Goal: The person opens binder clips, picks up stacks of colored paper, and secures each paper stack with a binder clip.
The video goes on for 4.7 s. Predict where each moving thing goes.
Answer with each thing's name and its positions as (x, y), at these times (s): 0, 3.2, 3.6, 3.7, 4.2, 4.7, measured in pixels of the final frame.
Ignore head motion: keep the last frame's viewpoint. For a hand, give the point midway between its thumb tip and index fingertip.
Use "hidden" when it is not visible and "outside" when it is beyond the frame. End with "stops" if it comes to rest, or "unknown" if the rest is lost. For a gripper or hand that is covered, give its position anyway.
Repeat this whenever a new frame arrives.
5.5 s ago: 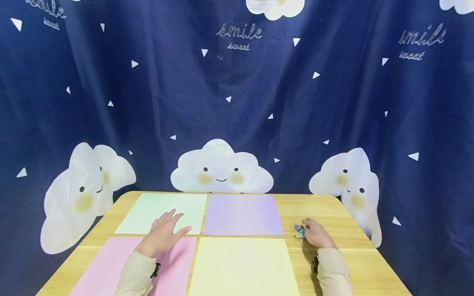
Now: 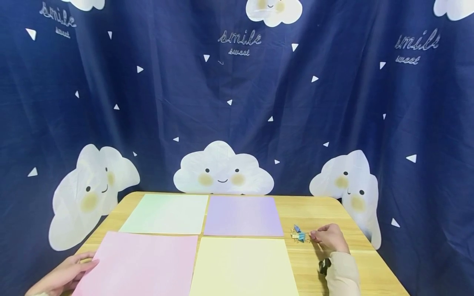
pink paper stack: hidden hidden hidden hidden (161, 234) (175, 230)

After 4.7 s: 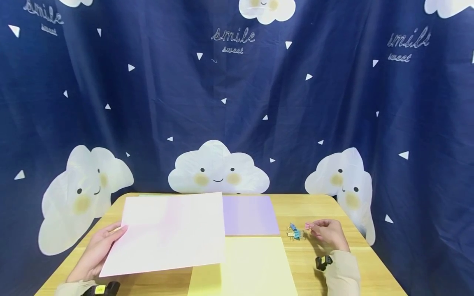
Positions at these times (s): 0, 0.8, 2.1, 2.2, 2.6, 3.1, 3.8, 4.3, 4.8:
pink paper stack: (170, 231) (184, 229) (193, 226) (192, 223) (195, 222) (197, 220) (200, 220) stops
pink binder clip: (307, 227) (306, 226) (301, 219) (300, 217) (293, 214) (286, 212) (278, 211) (274, 212) (271, 213)
left hand: (125, 225) (137, 223) (150, 217) (150, 215) (152, 213) (154, 211) (158, 210) stops
right hand: (310, 227) (309, 226) (304, 220) (303, 219) (296, 215) (288, 214) (284, 213) stops

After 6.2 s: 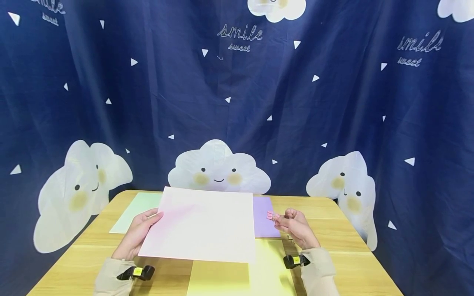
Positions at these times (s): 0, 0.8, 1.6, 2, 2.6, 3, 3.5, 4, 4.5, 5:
pink binder clip: (270, 215) (266, 217) (263, 219) (262, 220) (261, 221) stops
right hand: (281, 218) (278, 220) (276, 222) (275, 223) (274, 223) (273, 223) (271, 224) (271, 223) (270, 224) (265, 222)

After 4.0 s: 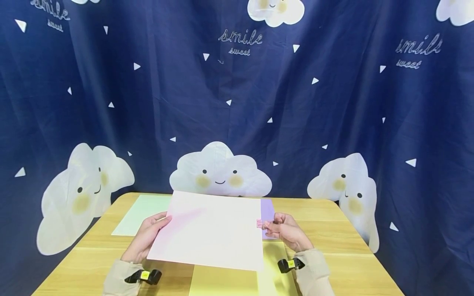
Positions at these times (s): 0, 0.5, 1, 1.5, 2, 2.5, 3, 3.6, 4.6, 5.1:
right hand: (272, 225) (271, 225) (266, 223) (260, 219) (259, 221) (256, 223) (257, 222) (260, 221) (258, 223) (254, 224)

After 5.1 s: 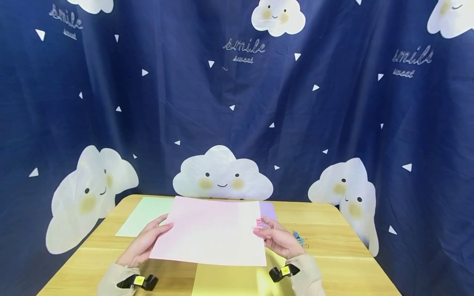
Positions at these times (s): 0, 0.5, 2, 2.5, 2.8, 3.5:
pink paper stack: (213, 230) (207, 233) (185, 244) (178, 249) (172, 253) (159, 259)
pink binder clip: (260, 222) (255, 224) (236, 232) (228, 236) (223, 239) (211, 245)
left hand: (171, 220) (163, 223) (138, 234) (128, 241) (124, 244) (108, 250)
right hand: (256, 225) (251, 228) (230, 235) (222, 239) (217, 243) (206, 247)

